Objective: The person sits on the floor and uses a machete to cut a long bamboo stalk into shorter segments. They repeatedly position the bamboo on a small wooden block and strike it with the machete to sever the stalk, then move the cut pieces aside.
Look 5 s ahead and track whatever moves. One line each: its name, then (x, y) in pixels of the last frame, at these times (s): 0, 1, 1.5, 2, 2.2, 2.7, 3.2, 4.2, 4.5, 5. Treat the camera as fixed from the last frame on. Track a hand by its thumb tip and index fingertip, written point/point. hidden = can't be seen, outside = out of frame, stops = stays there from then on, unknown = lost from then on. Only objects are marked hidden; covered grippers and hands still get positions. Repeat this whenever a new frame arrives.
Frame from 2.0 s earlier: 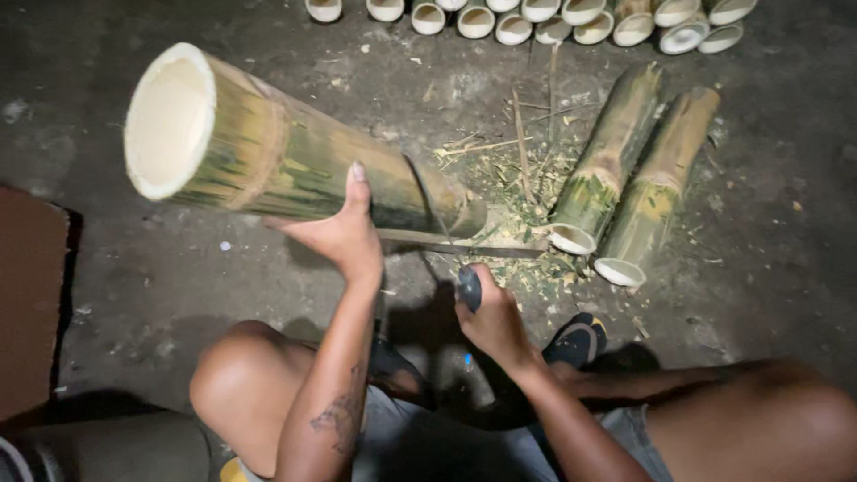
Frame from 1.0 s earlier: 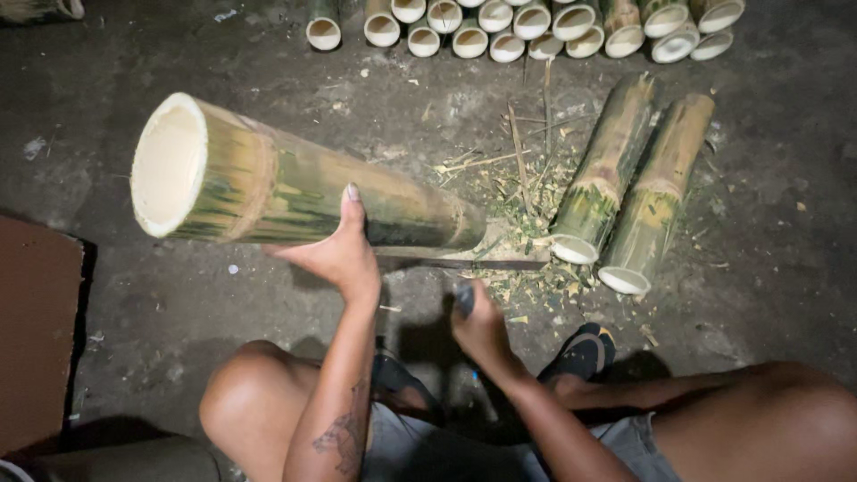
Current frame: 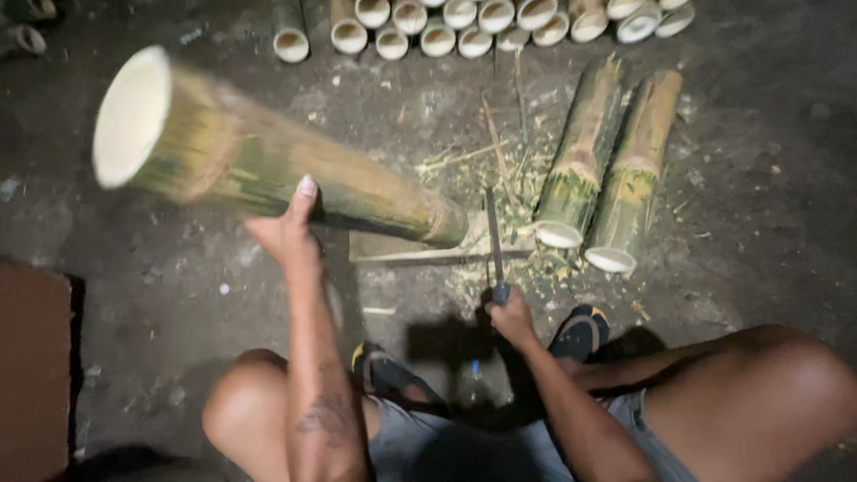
long green bamboo stalk: (279, 163) (298, 190) (284, 188) (283, 194) (280, 189) (282, 191) (273, 189) (282, 190) (293, 164) (310, 198)
machete with dark handle: (495, 248) (446, 261) (454, 253) (471, 231) (430, 251) (422, 242) (443, 253) (483, 269) (484, 258) (409, 234)
left hand: (309, 183)/(251, 170) (337, 215)/(263, 198) (328, 211)/(244, 212) (316, 208)/(236, 213) (319, 207)/(231, 223) (319, 198)/(231, 227) (318, 194)/(236, 225) (308, 189)/(233, 246) (318, 189)/(268, 163) (341, 225)/(266, 214)
right hand: (495, 305)/(501, 295) (466, 301)/(470, 279) (460, 294)/(463, 272) (471, 286)/(482, 275) (459, 315)/(465, 290) (459, 300)/(463, 280) (453, 297)/(457, 278) (490, 310)/(495, 295) (492, 318)/(500, 301) (457, 311)/(462, 285)

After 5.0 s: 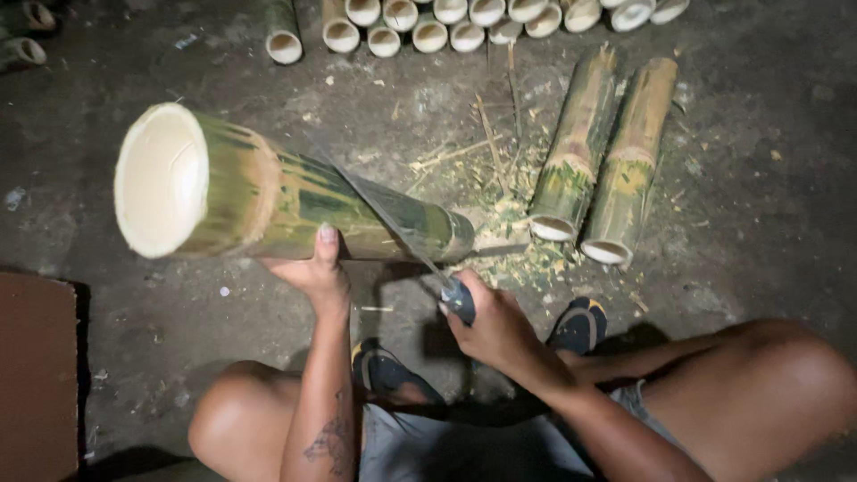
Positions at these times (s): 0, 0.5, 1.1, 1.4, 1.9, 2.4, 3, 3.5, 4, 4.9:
long green bamboo stalk: (295, 205) (295, 212) (288, 207) (285, 201) (270, 206) (267, 205) (275, 213) (264, 200) (286, 154) (288, 179)
machete with dark handle: (399, 234) (435, 253) (455, 223) (421, 239) (472, 237) (445, 212) (453, 226) (476, 250) (475, 237) (453, 213)
left hand: (328, 231)/(251, 223) (329, 245)/(265, 231) (335, 226)/(250, 223) (331, 220)/(241, 226) (301, 222)/(222, 229) (309, 218)/(229, 252) (304, 209)/(221, 250) (290, 195)/(213, 227) (320, 212)/(275, 174) (343, 215)/(294, 195)
right hand: (452, 309)/(456, 282) (468, 300)/(467, 273) (469, 285)/(472, 266) (466, 300)/(469, 275) (483, 282)/(485, 262) (461, 289)/(463, 266) (473, 286)/(475, 261) (489, 290)/(496, 274) (485, 292)/(493, 282) (468, 284)/(474, 264)

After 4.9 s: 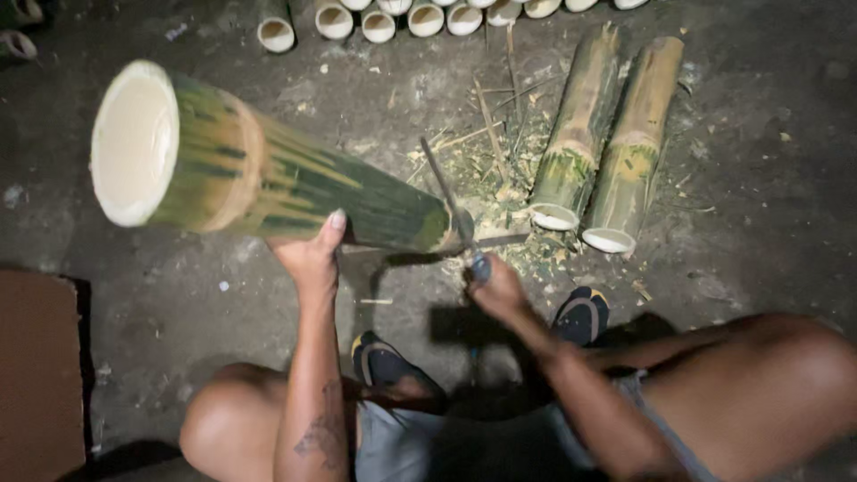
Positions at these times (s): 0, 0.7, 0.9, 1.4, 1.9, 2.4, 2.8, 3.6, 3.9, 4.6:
long green bamboo stalk: (279, 179) (282, 166) (278, 166) (276, 179) (275, 173) (270, 178) (264, 182) (255, 176) stops
machete with dark handle: (453, 208) (434, 220) (455, 216) (471, 232) (471, 231) (450, 238) (455, 224) (452, 229) (435, 247) (468, 225)
left hand: (337, 215)/(286, 195) (332, 207)/(284, 181) (333, 217)/(296, 182) (319, 223)/(272, 181) (316, 219)/(278, 176) (328, 199)/(261, 188) (321, 200)/(247, 194) (326, 190)/(230, 217) (319, 190)/(230, 214) (311, 194)/(237, 193)
right hand: (470, 281)/(476, 260) (471, 302)/(472, 285) (471, 291)/(469, 274) (483, 280)/(488, 259) (480, 282)/(485, 272) (461, 294)/(462, 267) (472, 277)/(474, 264) (465, 280)/(467, 260) (460, 294)/(465, 276) (483, 283)/(490, 269)

